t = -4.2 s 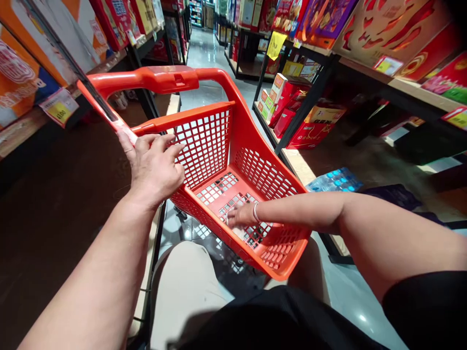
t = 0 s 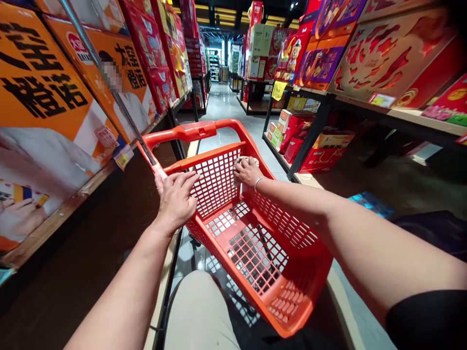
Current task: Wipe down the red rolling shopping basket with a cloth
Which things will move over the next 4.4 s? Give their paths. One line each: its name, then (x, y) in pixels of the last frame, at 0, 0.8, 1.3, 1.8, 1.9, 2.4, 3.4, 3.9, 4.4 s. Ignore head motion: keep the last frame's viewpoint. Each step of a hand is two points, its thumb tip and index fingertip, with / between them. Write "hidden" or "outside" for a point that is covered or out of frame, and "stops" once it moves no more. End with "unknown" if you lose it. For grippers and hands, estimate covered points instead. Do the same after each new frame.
red rolling shopping basket: (237, 219) (234, 221) (234, 220) (233, 211) (233, 213) (226, 208) (226, 204) stops
off-white cleaning cloth: (244, 165) (220, 169) (202, 171) (226, 193) (218, 202) (199, 228) (221, 268) (237, 299) (245, 303)
left hand: (192, 195)/(200, 177) (189, 197)/(197, 174) (190, 197)/(195, 168) (189, 197)/(192, 165) (189, 194)/(192, 165) (183, 190)/(171, 162) (184, 196)/(169, 168) stops

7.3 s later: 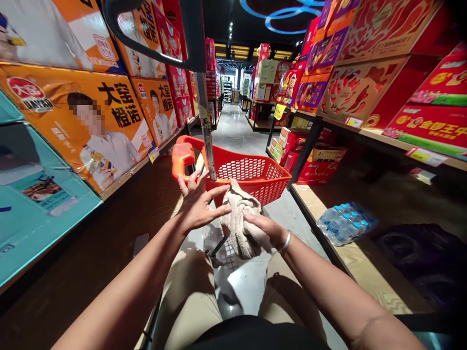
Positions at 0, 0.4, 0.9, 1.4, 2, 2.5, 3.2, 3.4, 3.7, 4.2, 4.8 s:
off-white cleaning cloth: (242, 220) (230, 208) (223, 218) (239, 215) (240, 215) (234, 219) (226, 180) (237, 180) (250, 181) (243, 185) (238, 183)
left hand: (227, 206)/(225, 192) (220, 211)/(220, 212) (221, 214)/(217, 210) (229, 222)/(222, 212) (217, 209)/(225, 204) (222, 210)/(220, 199) (214, 192)/(209, 185) (211, 189)/(207, 184) (211, 188)/(208, 183) (208, 184)/(204, 183) (209, 182)/(205, 181)
right hand: (243, 212)/(233, 217) (235, 197)/(236, 196) (233, 218)/(224, 210) (235, 206)/(233, 202) (249, 197)/(223, 206) (230, 214)/(220, 209) (223, 190)/(217, 169) unknown

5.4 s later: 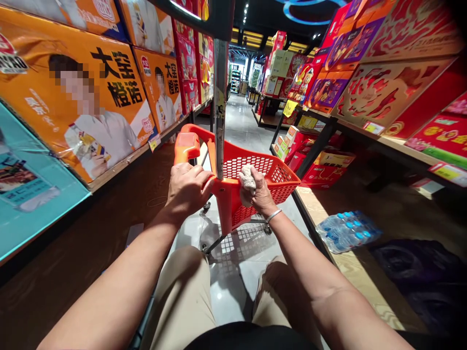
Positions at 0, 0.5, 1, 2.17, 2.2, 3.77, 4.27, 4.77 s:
off-white cleaning cloth: (247, 182) (248, 182) (242, 180) (222, 221) (221, 221) (237, 198) (264, 186) (274, 186)
left hand: (216, 180)/(211, 179) (217, 181)/(212, 180) (215, 181)/(212, 179) (212, 180)/(210, 178) (212, 179)/(210, 177) (211, 183)/(207, 177) (208, 186)/(206, 176) (235, 196)/(236, 183)
right hand: (243, 188)/(249, 166) (246, 187)/(246, 175) (236, 189)/(230, 182) (220, 226)/(216, 226) (221, 227)/(217, 226) (237, 202)/(231, 197) (263, 191)/(254, 180) (278, 192)/(269, 182)

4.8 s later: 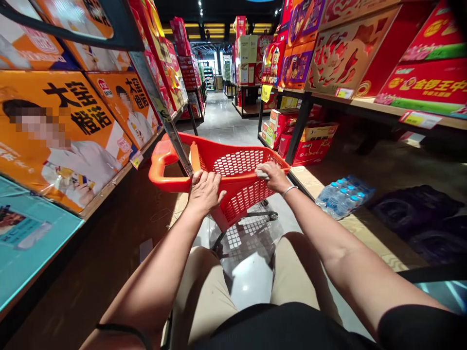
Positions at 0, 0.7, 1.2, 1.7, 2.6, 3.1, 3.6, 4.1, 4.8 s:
red rolling shopping basket: (226, 180) (218, 178) (217, 180) (216, 182) stops
off-white cleaning cloth: (261, 173) (246, 180) (242, 186) (232, 205) (283, 191) (228, 186) (258, 183) (231, 210) (256, 196)
left hand: (224, 191)/(222, 179) (226, 188)/(222, 181) (216, 189)/(221, 184) (215, 193)/(220, 184) (215, 190)/(218, 184) (211, 195)/(217, 184) (211, 193)/(220, 184) (211, 192)/(221, 183) (215, 193)/(220, 183)
right hand: (266, 178)/(256, 170) (251, 189)/(241, 180) (242, 194)/(238, 184) (232, 210)/(227, 208) (286, 194)/(278, 187) (233, 193)/(222, 184) (259, 191)/(254, 182) (232, 216)/(226, 213) (256, 202)/(250, 201)

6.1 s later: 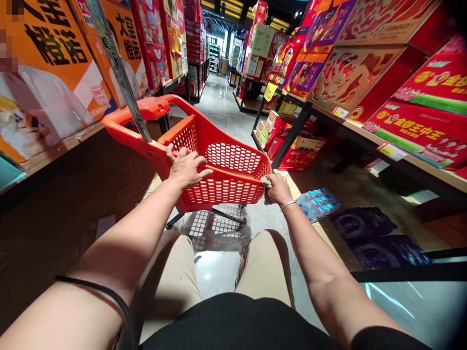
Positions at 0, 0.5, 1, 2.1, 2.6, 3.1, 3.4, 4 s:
red rolling shopping basket: (203, 165) (206, 157) (203, 158) (201, 156) (200, 156) (200, 157) (202, 158) (208, 159)
off-white cleaning cloth: (266, 183) (261, 190) (245, 193) (256, 191) (254, 206) (259, 197) stops
left hand: (212, 169)/(206, 166) (224, 178)/(226, 172) (224, 174)/(222, 173) (236, 183)/(236, 181) (241, 189)/(241, 184) (240, 191)/(239, 187) (240, 193)/(238, 190) (239, 194)/(234, 194)
right hand: (271, 187)/(265, 180) (263, 194)/(256, 181) (241, 200)/(235, 195) (252, 197)/(253, 185) (253, 197)/(264, 190) (250, 199)/(254, 195) unknown

